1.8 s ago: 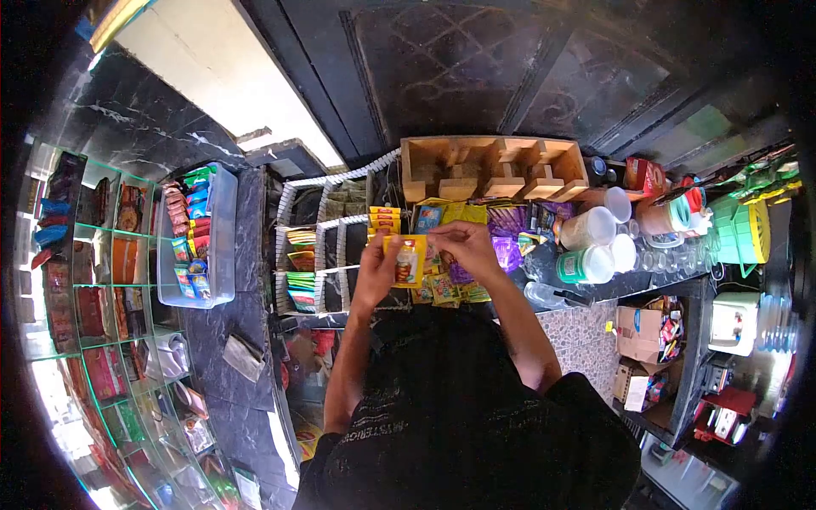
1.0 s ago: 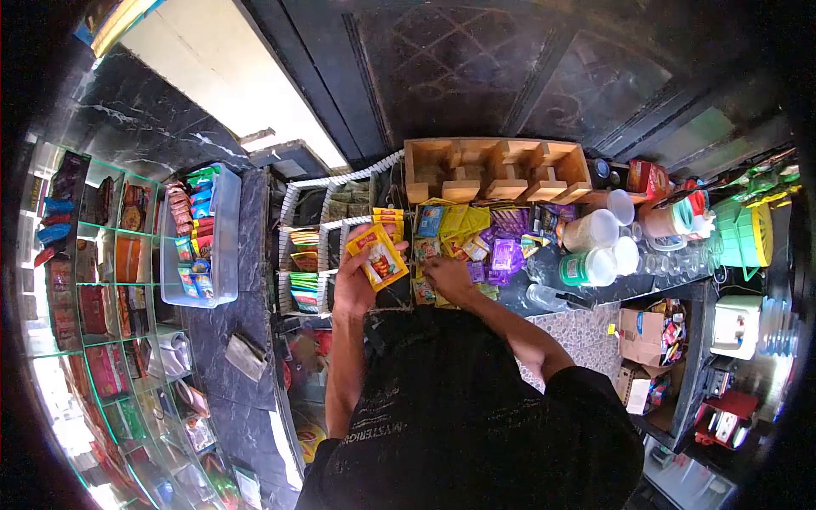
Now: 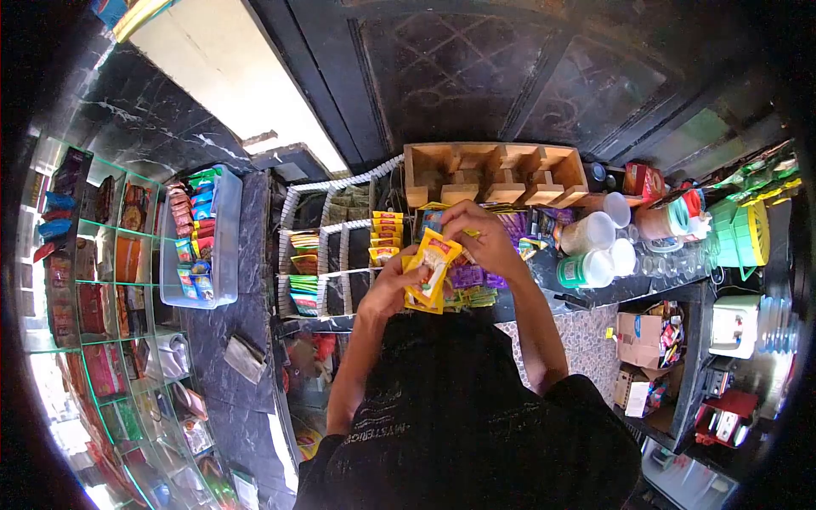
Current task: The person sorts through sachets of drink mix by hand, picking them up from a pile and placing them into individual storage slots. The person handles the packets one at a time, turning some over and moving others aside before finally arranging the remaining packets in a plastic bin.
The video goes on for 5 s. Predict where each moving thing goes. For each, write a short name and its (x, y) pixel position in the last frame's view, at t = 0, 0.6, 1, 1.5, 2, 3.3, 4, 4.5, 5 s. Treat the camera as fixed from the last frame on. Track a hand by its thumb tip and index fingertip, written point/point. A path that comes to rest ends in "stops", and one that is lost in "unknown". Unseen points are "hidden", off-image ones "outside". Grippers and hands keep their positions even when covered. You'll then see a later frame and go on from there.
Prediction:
yellow drink sachet stack: (422, 288) (422, 280) (417, 276) (420, 275) (422, 267) (419, 277) (407, 267) (407, 263) (413, 263)
single yellow drink sachet: (433, 263) (423, 246) (421, 245) (434, 264) (433, 257) (426, 242) (446, 239) (428, 257) (422, 262)
left hand: (422, 261)/(433, 252) (430, 268)/(426, 244) (405, 245)/(408, 230) (436, 269)/(433, 256) (437, 262)/(425, 250) (421, 255)/(422, 239) (394, 240)/(405, 234) (411, 241)/(420, 226) (401, 241)/(410, 221)
right hand: (451, 241)/(448, 239) (431, 236)/(420, 208) (419, 263)/(401, 237) (440, 246)/(437, 237) (436, 260)/(433, 246) (432, 234)/(432, 205) (458, 217)/(453, 218) (428, 237)/(434, 215) (426, 295)/(417, 227)

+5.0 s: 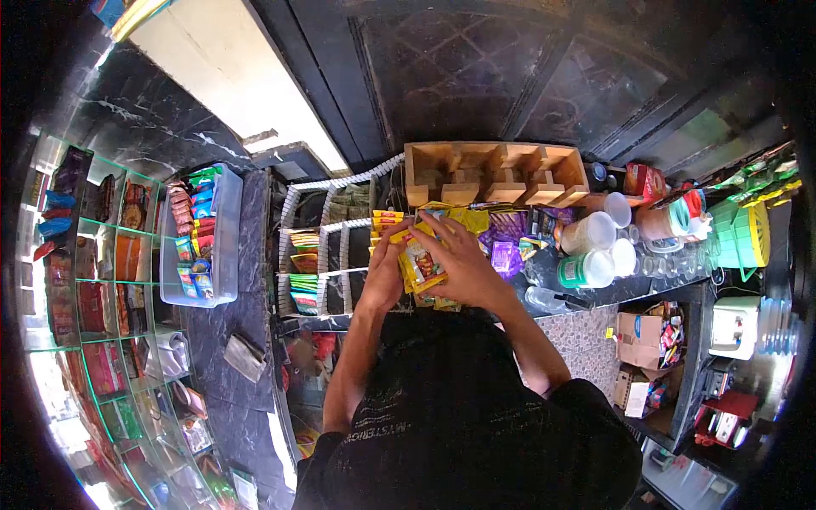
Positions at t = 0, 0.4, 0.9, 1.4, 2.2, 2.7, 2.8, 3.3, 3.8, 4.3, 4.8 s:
yellow drink sachet stack: (413, 263) (420, 269) (421, 283) (426, 269) (401, 243) (414, 233) (419, 231) (426, 230) (407, 247) (387, 251) (383, 251)
single yellow drink sachet: (422, 261) (424, 269) (423, 283) (429, 267) (404, 244) (417, 234) (422, 233) (429, 231) (408, 248) (389, 254) (384, 254)
left hand: (401, 240)/(410, 221) (402, 241)/(408, 225) (413, 264)/(407, 250) (423, 279)/(416, 263) (383, 263)/(377, 217) (386, 258)/(395, 204) (385, 260)/(392, 209) (384, 258)/(391, 223) (381, 255)/(392, 209) (347, 241)/(365, 206) (362, 249)/(371, 231)
right hand: (426, 294)/(417, 226) (422, 295)/(412, 223) (430, 261)/(429, 254) (425, 274)/(430, 257) (406, 247)/(412, 232) (418, 235)/(424, 218) (422, 234)/(429, 217) (428, 232)/(435, 216) (415, 251)/(414, 234) (395, 259)/(387, 243) (390, 263)/(389, 247)

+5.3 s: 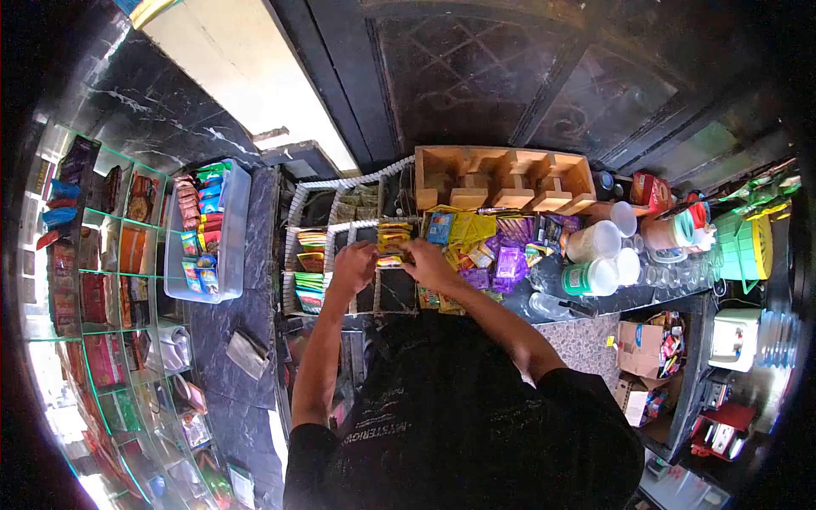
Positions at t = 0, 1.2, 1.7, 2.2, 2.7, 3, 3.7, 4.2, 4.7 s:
yellow sachet with red and green label: hidden (455, 259) (455, 259) (455, 259) (459, 259) (474, 247) (453, 251) (505, 258) (529, 280)
left hand: (376, 262)/(376, 253) (400, 249)/(388, 220) (405, 246)/(396, 218) (405, 244)/(395, 217) (410, 242)/(402, 220) (429, 243)/(426, 227) (447, 247)/(447, 240) (428, 244)/(429, 237) (439, 289)/(439, 279)
right hand: (401, 265)/(401, 248) (396, 244)/(400, 218) (475, 255)/(478, 245) (474, 259)/(471, 250) (480, 255)/(481, 250) (485, 241)/(484, 238) (475, 243)/(475, 236) (514, 245)/(520, 236) (466, 264)/(470, 248)

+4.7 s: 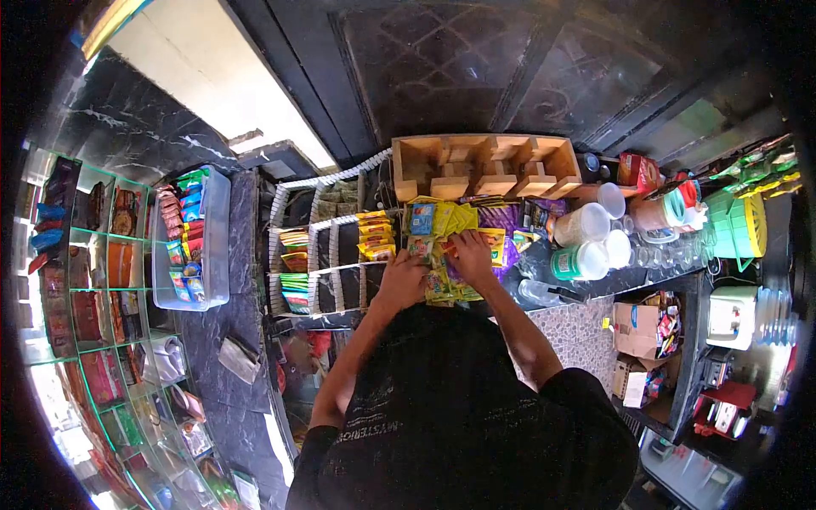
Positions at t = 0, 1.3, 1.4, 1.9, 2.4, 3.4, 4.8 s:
left hand: (424, 282)/(423, 272) (430, 279)/(427, 262) (437, 277)/(434, 262) (470, 281)/(471, 255) (451, 294)/(451, 288) (396, 322)/(399, 314) (491, 310)/(492, 300)
right hand: (451, 254)/(453, 238) (448, 270)/(453, 247) (446, 265)/(452, 245) (482, 227)/(463, 207) (480, 257)/(450, 247) (441, 277)/(401, 283) (496, 254)/(482, 255)

